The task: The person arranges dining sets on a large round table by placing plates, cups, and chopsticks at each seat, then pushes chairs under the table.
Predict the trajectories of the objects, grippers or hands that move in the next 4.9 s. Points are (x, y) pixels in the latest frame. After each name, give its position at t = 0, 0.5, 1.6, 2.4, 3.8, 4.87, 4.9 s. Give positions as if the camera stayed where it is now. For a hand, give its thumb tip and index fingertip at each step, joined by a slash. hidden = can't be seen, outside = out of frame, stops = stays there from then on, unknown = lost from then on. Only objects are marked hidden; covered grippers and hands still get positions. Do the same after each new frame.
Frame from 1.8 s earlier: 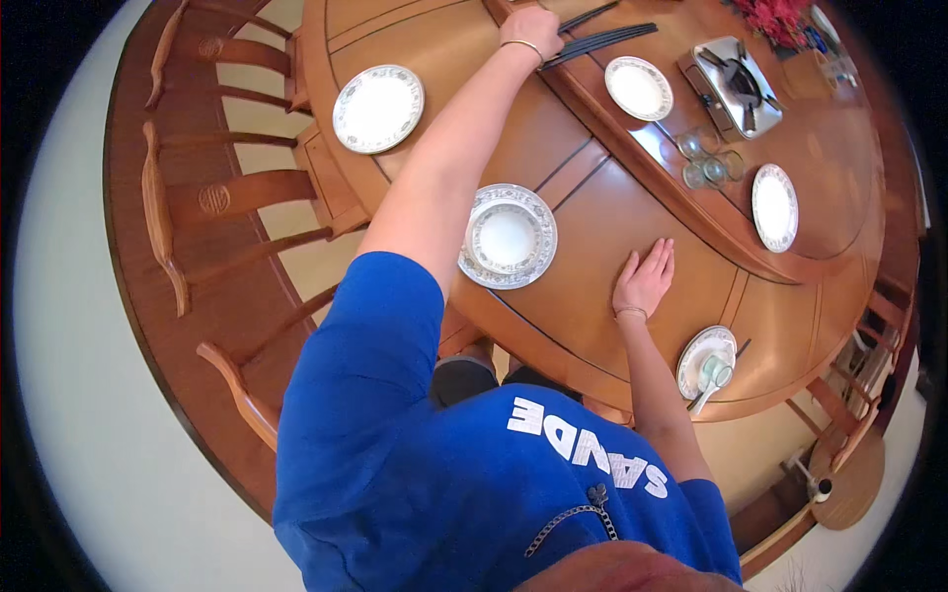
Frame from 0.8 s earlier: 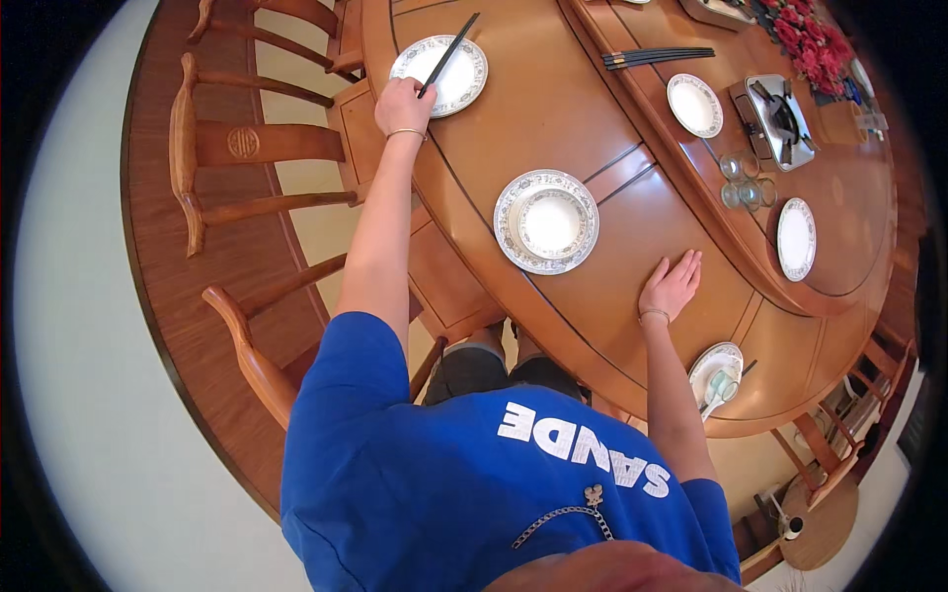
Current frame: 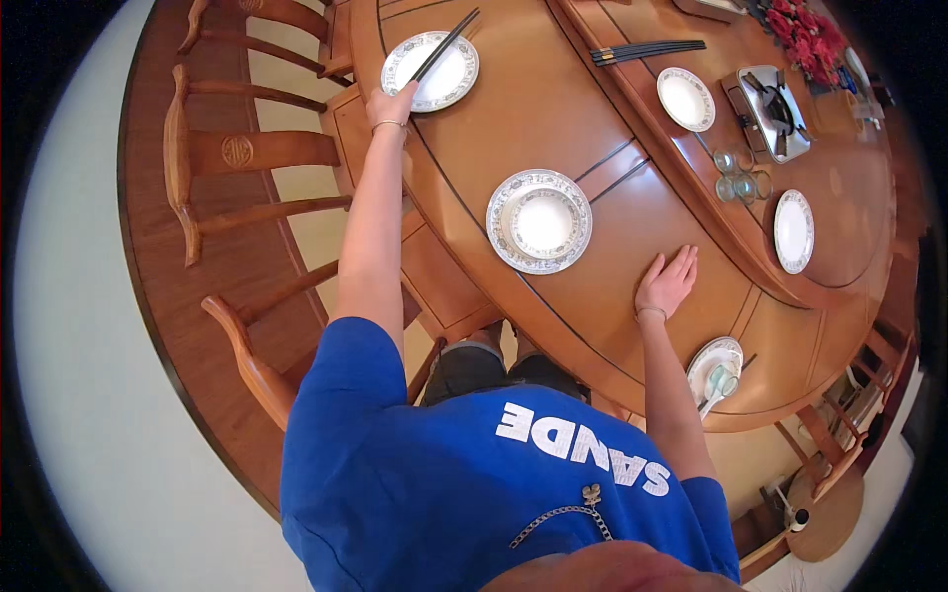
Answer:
pair of black chopsticks: (443, 49) (448, 48) (465, 35) (393, 48) (410, 42) (428, 34) (429, 35)
small white bowl: (686, 99) (686, 99) (689, 99) (445, 52) (437, 50) stops
clear glass cup: hidden hidden hidden hidden (528, 42) (437, 40) (437, 40)
left hand: (418, 85)/(396, 89) (423, 83)/(393, 68) (434, 60)/(429, 47) (385, 86)/(376, 86) (404, 84)/(398, 81) (417, 63)/(407, 62) (417, 63)/(407, 61)

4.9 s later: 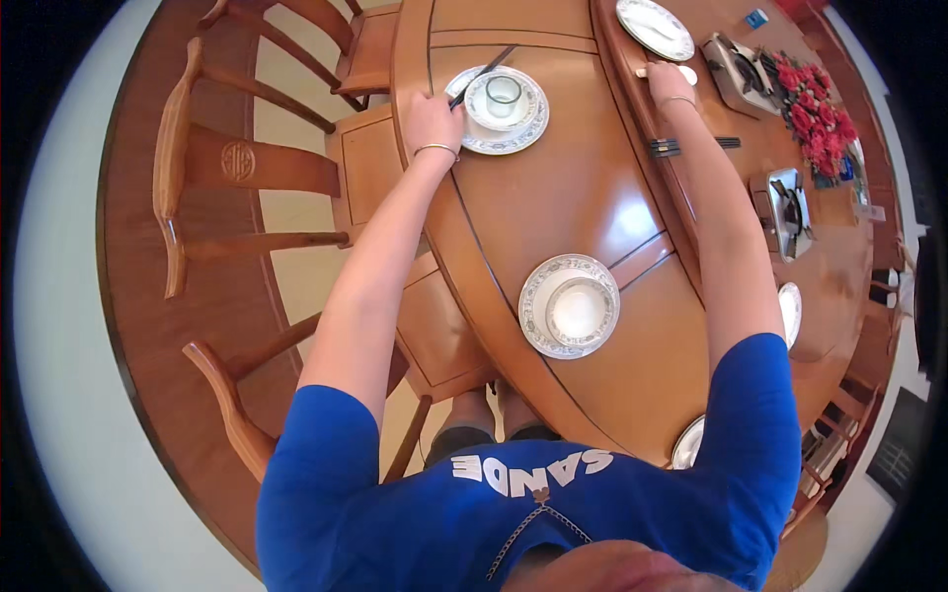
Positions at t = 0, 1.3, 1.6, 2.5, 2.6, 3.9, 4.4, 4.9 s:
pair of black chopsticks: (478, 78) (466, 94) (462, 102) stops
white ceramic spoon: (656, 73) (526, 97) stops
small white bowl: (576, 311) (576, 311) (576, 311) (576, 311) (576, 311) (558, 293) (494, 315) (497, 315)
clear glass cup: hidden hidden hidden hidden (739, 284) (666, 347) (573, 311) (577, 312)
left hand: (461, 107)/(450, 102) (459, 154)/(443, 139) (460, 159)/(447, 139) (510, 311)/(506, 291) (523, 319)/(516, 294) (514, 295)/(516, 264) (457, 320)/(450, 289) (457, 318)/(452, 287)
right hand: (654, 73)/(651, 72) (533, 135)/(524, 119) (530, 132)/(512, 118) (730, 270)/(753, 234) (750, 287)/(759, 250) (647, 347)/(676, 328) (576, 309)/(576, 292) (683, 308)/(700, 299)

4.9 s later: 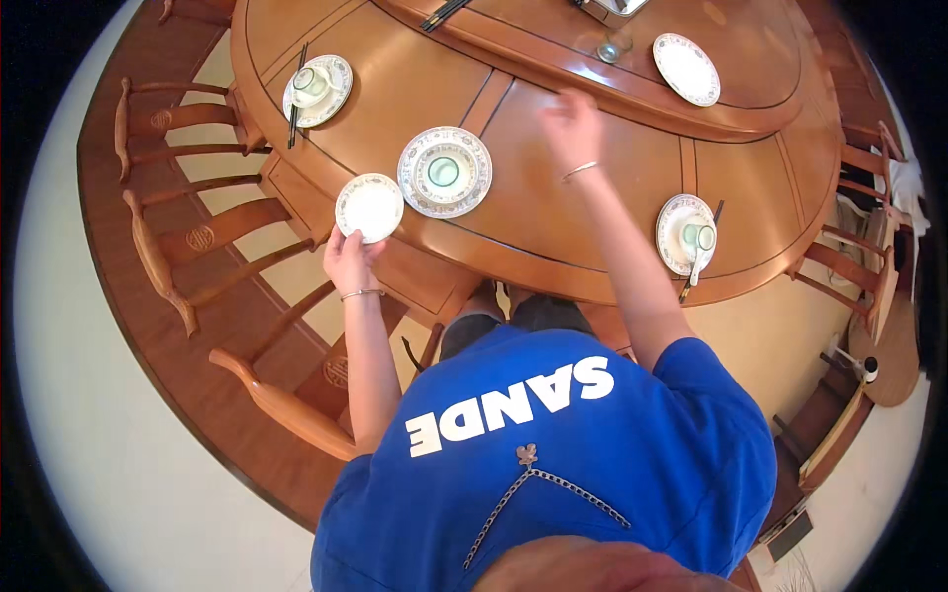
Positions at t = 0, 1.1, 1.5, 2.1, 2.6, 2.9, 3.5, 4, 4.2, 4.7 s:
small white bowl: (369, 207) (504, 241) (526, 233) stops
clear glass cup: (443, 172) (443, 172) (443, 172) (443, 169) (390, 182) (437, 167) stops
white patterned bowl: (444, 173) (444, 173) (444, 173) (442, 167) (396, 182) (440, 167) stops
white patterned plate: (686, 70) (649, 134) (583, 156) (522, 141) (454, 164) (446, 167) stops
pair of black chopsticks: (458, 2) (458, 2) (458, 2) (458, 2) (458, 2) (458, 2) outside outside outside outside
left hand: (359, 230)/(350, 214) (481, 249)/(477, 230) (508, 238)/(503, 219) (440, 187)/(417, 174) (395, 200)/(381, 187) (434, 189)/(421, 171) (434, 196)/(419, 188) (407, 243)/(396, 238) (411, 242)/(402, 237) (415, 254)/(407, 250)
right hand: (541, 112)/(560, 96) (648, 169)/(649, 162) (606, 183)/(605, 183) (559, 157)/(557, 156) (493, 161)/(494, 163) (488, 167)/(500, 173) (451, 3)/(460, 13) (484, 5)/(496, 13) (503, 14)/(507, 24) (498, 15)/(506, 20)

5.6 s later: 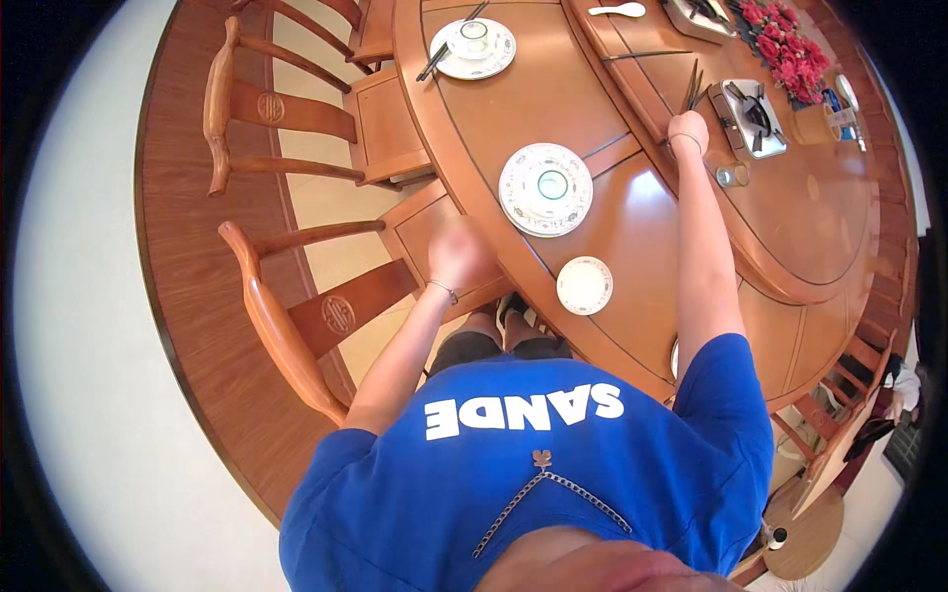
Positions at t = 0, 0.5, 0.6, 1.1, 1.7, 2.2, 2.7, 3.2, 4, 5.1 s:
pair of black chopsticks: (692, 98) (569, 194) (497, 173) (499, 180) (516, 190) (493, 199) stops
single black chopstick: (701, 98) (684, 116) (684, 116) (684, 116) (684, 116) (684, 116) (684, 116) hidden hidden hidden
wooden chair: (355, 300) (355, 300) (355, 300) (355, 300) (355, 300) (355, 300) (355, 300) (357, 314) (361, 295) (392, 293)
left hand: (473, 241)/(469, 236) (503, 178)/(509, 150) (514, 198)/(529, 181) (503, 187)/(496, 184) (515, 192)/(516, 168) (495, 204)/(482, 173) (332, 276)/(299, 250) (266, 302)/(246, 283) (281, 290)/(288, 276) (304, 309)/(306, 280)
right hand: (681, 120)/(683, 123) (587, 234)/(578, 224) (555, 259)/(542, 243) (563, 274)/(568, 253) (594, 266)/(598, 254) (629, 295)/(638, 292) (554, 327)/(549, 336) (463, 328)/(472, 336) (411, 326)/(409, 328) (460, 322)/(457, 328)

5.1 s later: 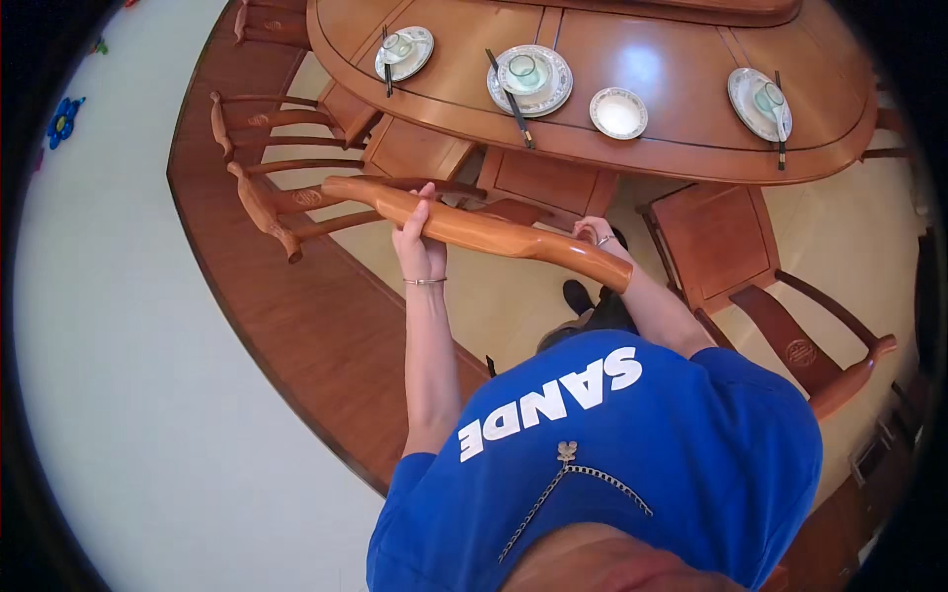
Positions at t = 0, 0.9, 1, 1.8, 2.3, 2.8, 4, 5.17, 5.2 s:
wooden chair: (504, 212) (516, 240) stops
wooden chair: (755, 296) (755, 296) (755, 296) (754, 308) (763, 313) (761, 318) (753, 285) (737, 284) (737, 284)
left hand: (422, 205)/(414, 191) (431, 291)/(450, 277) (475, 305)/(492, 302) (726, 334)/(725, 347) (731, 336)/(731, 340) (732, 327)/(732, 333) (723, 279)/(726, 290) (518, 422)/(520, 418) (508, 420)/(510, 416)
right hand: (580, 219)/(580, 227) (719, 310)/(739, 291) (791, 343)/(812, 331) (840, 342)/(833, 331) (849, 344)/(849, 334) (857, 355)/(857, 345) (844, 328)/(845, 320) (731, 369)/(718, 366) (716, 368)/(704, 366)

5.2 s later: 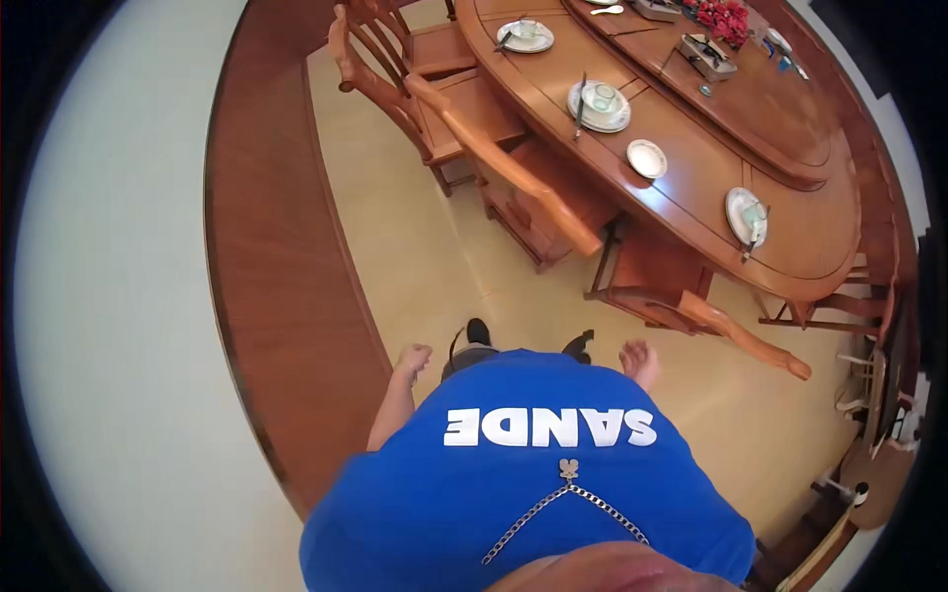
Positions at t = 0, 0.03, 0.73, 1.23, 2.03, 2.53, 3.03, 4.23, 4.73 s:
wooden chair: (422, 115) (422, 115) (422, 115) (422, 115) (419, 100) (408, 109) (397, 95) (388, 93) (361, 38)
left hand: (428, 351)/(429, 352) (419, 345)/(421, 345) (346, 220)/(348, 220) (304, 141)/(308, 141) (332, 47)/(343, 55) (362, 38)/(375, 54) (383, 52)/(386, 63) (373, 53)/(373, 66) outside
right hand: (655, 341)/(641, 343) (644, 329)/(631, 331) (438, 213)/(441, 220) (388, 123)/(394, 140) (417, 123)/(414, 120) (419, 136)/(416, 133) (379, 127)/(399, 108) (371, 104)/(378, 115) (379, 13)/(396, 26)

